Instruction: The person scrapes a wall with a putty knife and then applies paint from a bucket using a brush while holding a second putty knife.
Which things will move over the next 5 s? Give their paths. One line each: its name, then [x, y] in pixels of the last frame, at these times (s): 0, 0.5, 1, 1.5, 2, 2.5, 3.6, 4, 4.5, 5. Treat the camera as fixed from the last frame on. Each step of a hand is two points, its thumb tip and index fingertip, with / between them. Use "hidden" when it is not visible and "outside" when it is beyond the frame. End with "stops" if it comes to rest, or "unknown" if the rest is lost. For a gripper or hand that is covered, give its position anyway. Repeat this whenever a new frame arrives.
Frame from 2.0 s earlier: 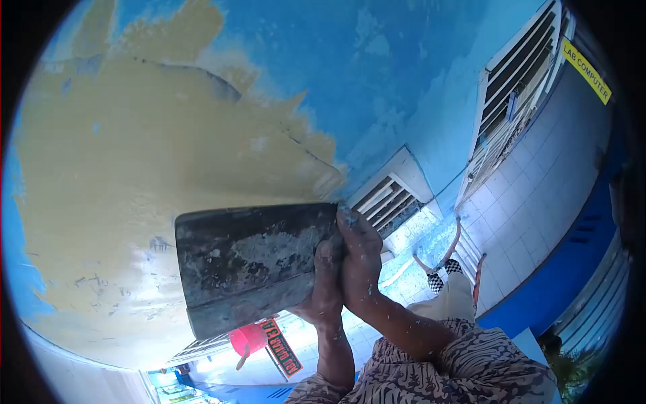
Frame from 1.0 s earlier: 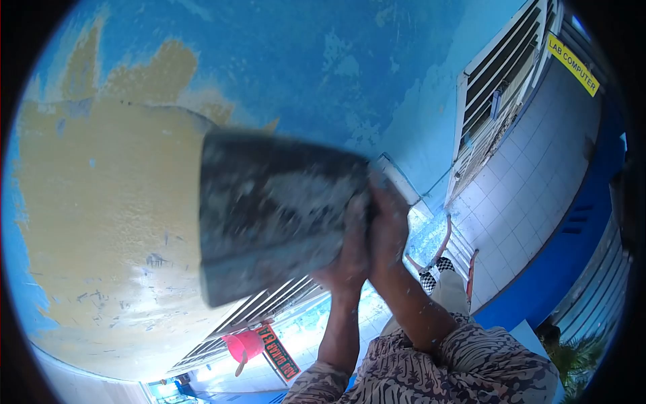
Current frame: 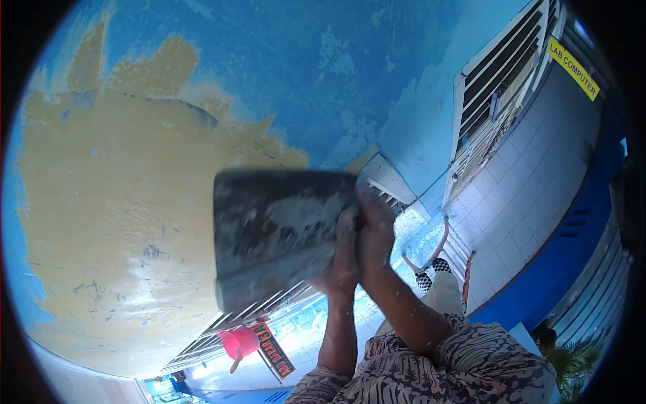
wide metal scraper blade: [285, 232] [256, 260] [255, 237] [249, 247] [260, 231] [279, 232] [350, 263] [348, 284] [358, 275] [407, 251]
left hand: [348, 219]/[324, 212] [324, 240]/[295, 229] [328, 215]/[293, 206] [328, 222]/[292, 212] [337, 210]/[302, 199] [356, 205]/[329, 194] [335, 299]/[330, 283] [348, 305]/[351, 297] [343, 309]/[348, 293] [376, 295]/[384, 283]
right hand: [363, 190]/[346, 194] [337, 208]/[327, 211] [349, 183]/[338, 185] [345, 179]/[334, 173] [353, 171]/[340, 172] [367, 169]/[358, 167] [394, 218]/[395, 225] [360, 304]/[347, 277] [394, 271]/[391, 257] [408, 263]/[436, 219]

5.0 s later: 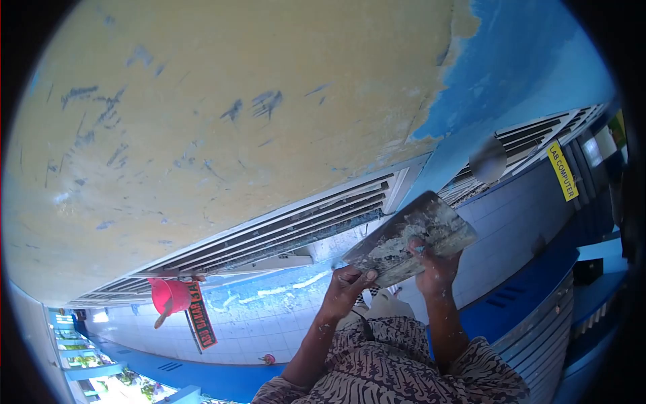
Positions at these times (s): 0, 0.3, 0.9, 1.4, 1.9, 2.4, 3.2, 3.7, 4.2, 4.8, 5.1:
wide metal scraper blade: [410, 240] [474, 186] [441, 119] [458, 160] [445, 198] [392, 171] [375, 184] [382, 176] [365, 182] [349, 189] [350, 185]
left hand: [370, 273]/[377, 265] [283, 237]/[279, 215] [225, 229]/[244, 187] [258, 221]/[274, 198] [235, 255]/[240, 243] [252, 237]/[241, 230] [258, 235]/[245, 224] stops
right hand: [409, 251]/[441, 222] [470, 192]/[513, 167] [448, 125]/[491, 101] [458, 160]/[472, 132] [432, 197]/[435, 185] [399, 176]/[386, 169] [381, 185]/[381, 180] [385, 177]/[391, 167] [377, 183]/[373, 173] [366, 187]/[360, 175] [354, 194]/[353, 188]

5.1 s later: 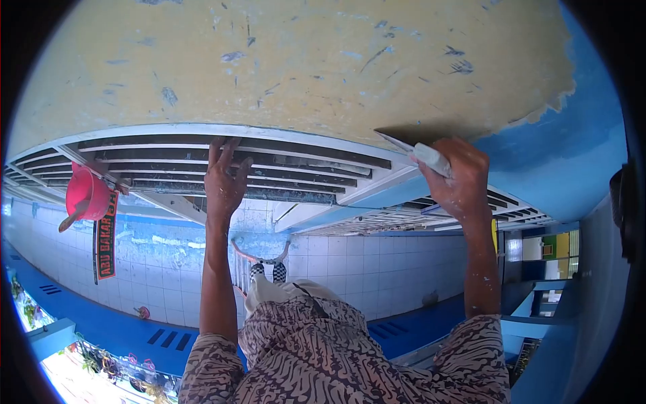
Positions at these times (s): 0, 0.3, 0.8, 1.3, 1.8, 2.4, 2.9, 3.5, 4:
wide metal scraper blade: [418, 151] [462, 154] [464, 167] [463, 167] [441, 173] [441, 204] [433, 182] stops
right hand: [414, 161]/[421, 155] [452, 161]/[458, 155] [464, 171]/[473, 168] [461, 174]/[469, 170] [447, 177]/[454, 174] [452, 200]/[458, 193] [431, 184]/[434, 183] [430, 185]/[433, 182] [430, 183]/[433, 175]

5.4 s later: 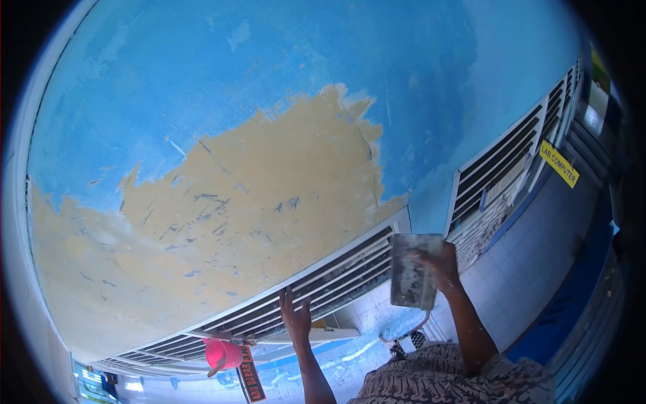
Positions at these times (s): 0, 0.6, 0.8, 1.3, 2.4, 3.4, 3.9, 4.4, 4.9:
wide metal scraper blade: [416, 269] [455, 263] [454, 267] [419, 254] [396, 245] [364, 236] [355, 169] [354, 207] [349, 206]
left hand: [306, 300]/[289, 289] [323, 212]/[287, 180] [357, 202]/[342, 165] [332, 278]/[335, 276] [356, 278]/[355, 264] [340, 250]/[332, 251] [322, 201]/[307, 193] [328, 228]/[317, 222] [324, 226]/[311, 219]
right hand: [414, 256]/[415, 246] [468, 245]/[473, 236] [469, 248]/[474, 238] [444, 222]/[470, 199] [433, 217]/[442, 215] [399, 213]/[401, 198] [398, 138]/[401, 118] [398, 181]/[400, 167] [396, 175]/[399, 157]

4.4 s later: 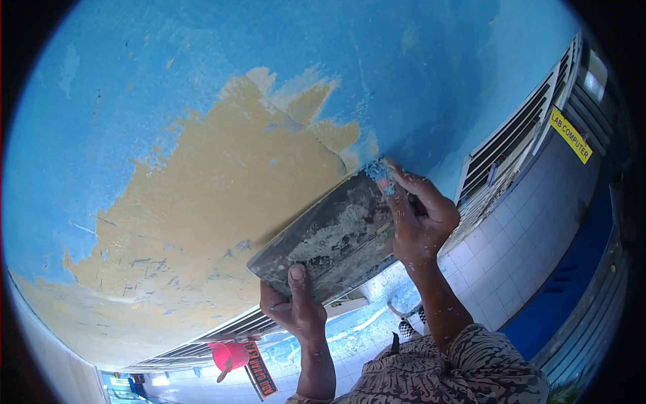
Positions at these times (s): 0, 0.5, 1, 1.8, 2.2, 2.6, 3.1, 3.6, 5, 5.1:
wide metal scraper blade: [329, 236] [320, 241] [325, 239] [297, 230] [277, 217] [296, 223] [314, 227] [295, 189] [348, 247] [336, 236]
left hand: [296, 268]/[285, 254] [289, 270]/[275, 254] [290, 266]/[278, 249] [259, 261]/[250, 242] [244, 254]/[241, 232] [264, 260]/[258, 235] [278, 253]/[271, 233] [247, 237]/[242, 205] [318, 263]/[312, 250] [305, 261]/[299, 248]
right hand: [391, 192]/[393, 173] [387, 188]/[390, 164] [395, 180]/[393, 154] [382, 167]/[379, 133] [375, 136]/[369, 94] [393, 149]/[381, 107] [402, 151]/[396, 113] [405, 94]/[391, 58] [404, 191]/[403, 172] [409, 184]/[406, 159]

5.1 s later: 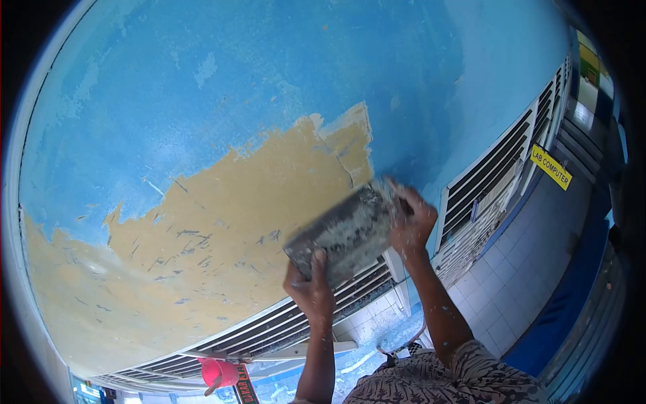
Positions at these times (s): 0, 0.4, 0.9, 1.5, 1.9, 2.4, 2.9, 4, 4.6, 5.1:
wide metal scraper blade: [343, 234] [335, 223] [350, 238] [343, 227] [335, 208] [362, 249] [361, 245] [361, 254] [335, 258] [345, 270]
left hand: [319, 251]/[314, 245] [309, 241]/[304, 233] [327, 251]/[320, 244] [317, 238]/[314, 232] [308, 224]/[304, 218] [340, 259]/[334, 255] [342, 253]/[335, 247] [339, 260]/[332, 255] [314, 271]/[310, 268] [325, 278]/[318, 275]
right hand: [395, 199]/[393, 181] [389, 176]/[387, 162] [399, 201]/[395, 186] [397, 184]/[397, 169] [394, 163]/[394, 151] [401, 220]/[403, 207] [407, 215]/[405, 204] [405, 225]/[403, 215] [382, 224]/[381, 211] [385, 238]/[387, 229]

